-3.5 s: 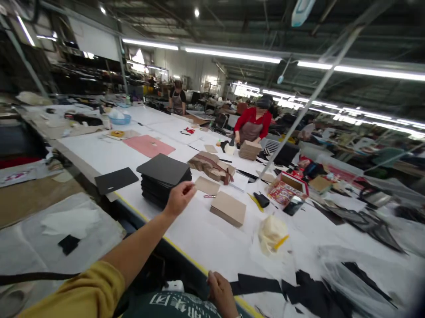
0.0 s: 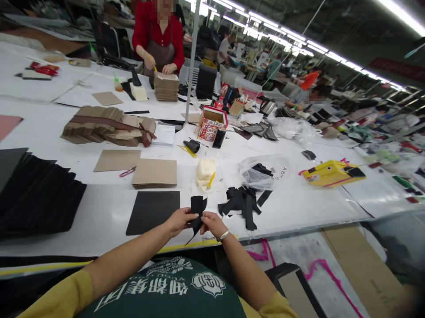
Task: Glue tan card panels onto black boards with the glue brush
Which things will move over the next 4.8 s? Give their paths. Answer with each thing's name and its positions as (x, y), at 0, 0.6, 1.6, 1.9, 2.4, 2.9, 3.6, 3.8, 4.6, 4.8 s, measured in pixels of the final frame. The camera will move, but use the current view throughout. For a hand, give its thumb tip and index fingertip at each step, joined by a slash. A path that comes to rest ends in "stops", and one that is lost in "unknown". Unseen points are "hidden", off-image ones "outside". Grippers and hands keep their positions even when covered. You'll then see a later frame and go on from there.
bunch of black fabric strips: (197, 212) (205, 215) (208, 222) (209, 222) (209, 225) (206, 224) (210, 223) (210, 221) (202, 218) (203, 213)
left hand: (198, 216)/(198, 213) (209, 223)/(203, 218) (212, 218)/(209, 217) (212, 219)/(203, 221) (214, 222)/(211, 220) (213, 222)/(208, 221) (212, 221)/(209, 224) (208, 218)/(204, 223) (195, 214)/(191, 216) (207, 215)/(202, 215)
right hand: (201, 218)/(201, 221) (207, 223)/(207, 224) (216, 229)/(217, 231) (217, 229)/(216, 230) (217, 232)/(214, 229) (214, 231)/(210, 223) (220, 219)/(216, 219) (222, 220)/(223, 223) (224, 220)/(223, 218) (218, 228)/(218, 219)

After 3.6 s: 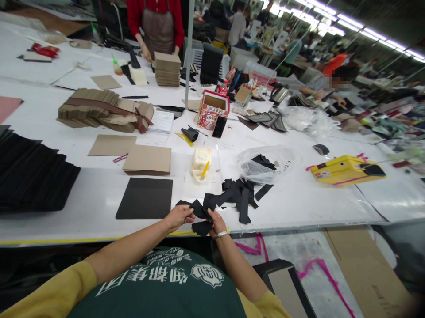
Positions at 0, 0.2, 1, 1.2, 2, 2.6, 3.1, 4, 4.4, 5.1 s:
bunch of black fabric strips: (201, 213) (201, 211) (194, 207) (195, 203) (206, 208) (203, 212) (210, 208) (210, 208) (210, 208) hidden
yellow glue brush: (205, 170) (205, 170) (205, 170) (205, 170) (205, 170) (205, 170) (205, 170) (210, 172) (201, 184) (165, 154)
left hand: (196, 210)/(194, 213) (194, 207)/(189, 211) (182, 202)/(178, 204) (191, 203)/(188, 204) (176, 206)/(181, 196) (197, 221)/(200, 218) (148, 201)/(148, 198) (120, 219)/(127, 211) (120, 198)/(123, 193) (139, 175)/(144, 167)
right hand: (208, 209)/(205, 209) (210, 210)/(211, 213) (214, 210)/(214, 208) (206, 218)/(207, 209) (232, 205)/(231, 201) (210, 217)/(209, 210) (220, 199)/(221, 194) (208, 171)/(208, 174) (197, 182)/(196, 180) (165, 151)/(165, 153)

